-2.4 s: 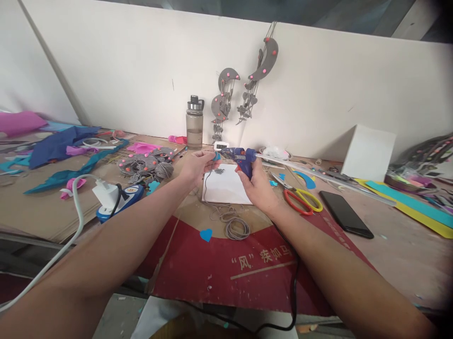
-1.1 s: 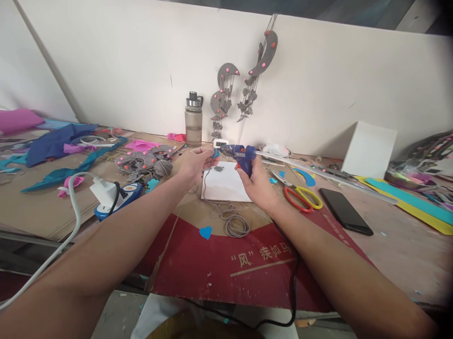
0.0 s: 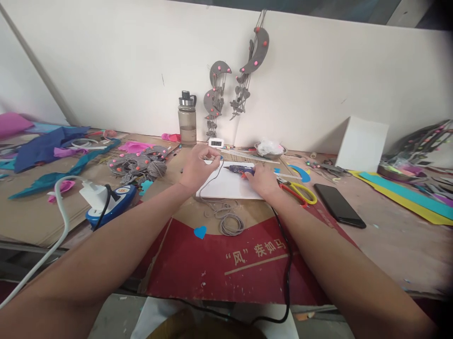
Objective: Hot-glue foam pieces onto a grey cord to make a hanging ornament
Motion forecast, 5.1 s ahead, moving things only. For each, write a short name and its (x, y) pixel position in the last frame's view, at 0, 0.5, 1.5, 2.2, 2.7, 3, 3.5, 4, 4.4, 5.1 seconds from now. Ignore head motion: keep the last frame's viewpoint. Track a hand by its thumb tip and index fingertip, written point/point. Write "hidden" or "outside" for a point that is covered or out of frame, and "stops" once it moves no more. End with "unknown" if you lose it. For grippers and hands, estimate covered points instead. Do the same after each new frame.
small blue foam heart: (220, 157) (227, 162) (230, 164) (232, 167) (229, 165) (229, 166) (231, 167) stops
left hand: (218, 160)/(219, 159) (225, 162)/(225, 162) (228, 162)/(226, 164) (232, 166)/(232, 168) (227, 162)/(226, 166) (229, 163)/(227, 166) (231, 162)/(231, 165) stops
right hand: (246, 172)/(250, 172) (227, 163)/(233, 162) (234, 161)/(236, 164) (236, 165)/(235, 167) (234, 165)/(234, 167) (235, 164)/(235, 164) (236, 164)/(236, 168) (238, 163)/(236, 166) stops

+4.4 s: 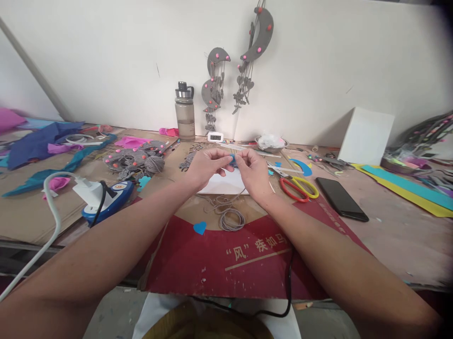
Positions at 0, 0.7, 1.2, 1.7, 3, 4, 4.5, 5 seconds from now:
blue hot glue gun: hidden hidden hidden hidden (253, 150) (236, 146) stops
small blue foam heart: (233, 160) (234, 159) (234, 162) (224, 152) (217, 160) (209, 144) stops
left hand: (234, 158)/(232, 160) (234, 158)/(234, 159) (232, 161)/(232, 161) (223, 150)/(221, 151) (216, 156)/(215, 158) (210, 142)/(207, 145) stops
right hand: (237, 156)/(237, 159) (240, 154)/(239, 158) (239, 154)/(238, 159) (230, 163)/(225, 165) (249, 164)/(251, 158) (234, 163)/(233, 156) stops

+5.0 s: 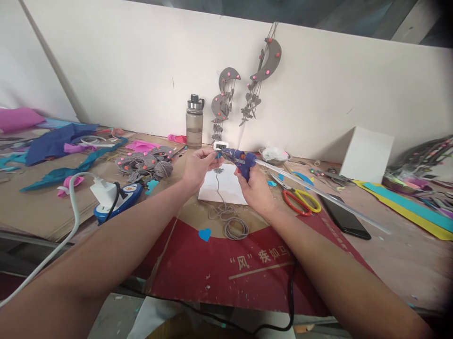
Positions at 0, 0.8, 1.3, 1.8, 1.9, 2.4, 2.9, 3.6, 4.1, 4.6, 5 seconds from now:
blue hot glue gun: (243, 159) (242, 160) (242, 160) (244, 159) (244, 160) (251, 157) (252, 168) (256, 173) stops
right hand: (239, 173)/(239, 164) (238, 173)/(239, 166) (239, 173)/(239, 165) (239, 173)/(240, 163) (240, 174)/(240, 163) (245, 171)/(244, 164) (249, 176)/(251, 179) (222, 156)/(232, 152) (224, 147)/(222, 150) (225, 147)/(225, 152) (224, 147)/(225, 153)

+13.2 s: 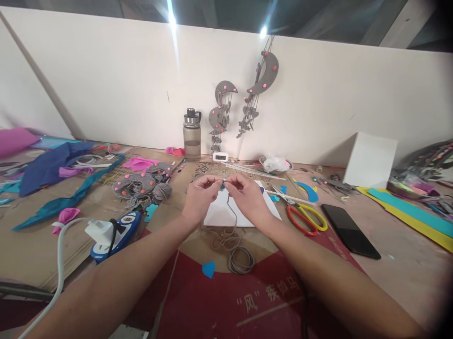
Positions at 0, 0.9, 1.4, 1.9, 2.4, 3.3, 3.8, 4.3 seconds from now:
blue hot glue gun: (260, 189) (260, 189) (254, 190) (250, 190) (261, 177) (243, 181) stops
small blue foam heart: (223, 185) (224, 184) (213, 174) (224, 192) (222, 191) (213, 172) stops
left hand: (222, 182)/(221, 183) (225, 180)/(223, 182) (211, 172)/(210, 174) (224, 189)/(223, 192) (223, 188)/(222, 191) (211, 170)/(210, 172) stops
right hand: (226, 184)/(226, 187) (227, 181)/(227, 184) (234, 178)/(233, 188) (252, 198)/(260, 196) (258, 188)/(259, 185) (237, 193)/(239, 187) stops

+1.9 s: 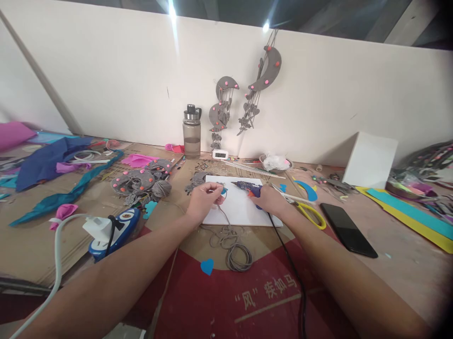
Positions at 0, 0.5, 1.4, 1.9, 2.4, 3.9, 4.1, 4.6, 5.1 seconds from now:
blue hot glue gun: (250, 188) (261, 175) (243, 179) (241, 180) (241, 181) (243, 182) (244, 182) (250, 177) (252, 183)
small blue foam heart: (224, 190) (222, 189) (212, 170) stops
left hand: (224, 187)/(223, 189) (223, 186)/(221, 189) (211, 168)/(210, 169) stops
right hand: (251, 197)/(260, 195) (258, 186)/(259, 184) (237, 191)/(239, 185) (235, 193)/(237, 186) (235, 194)/(237, 186) (237, 195)/(238, 184) (237, 194)/(238, 185) (242, 188)/(244, 184) (252, 187)/(257, 193)

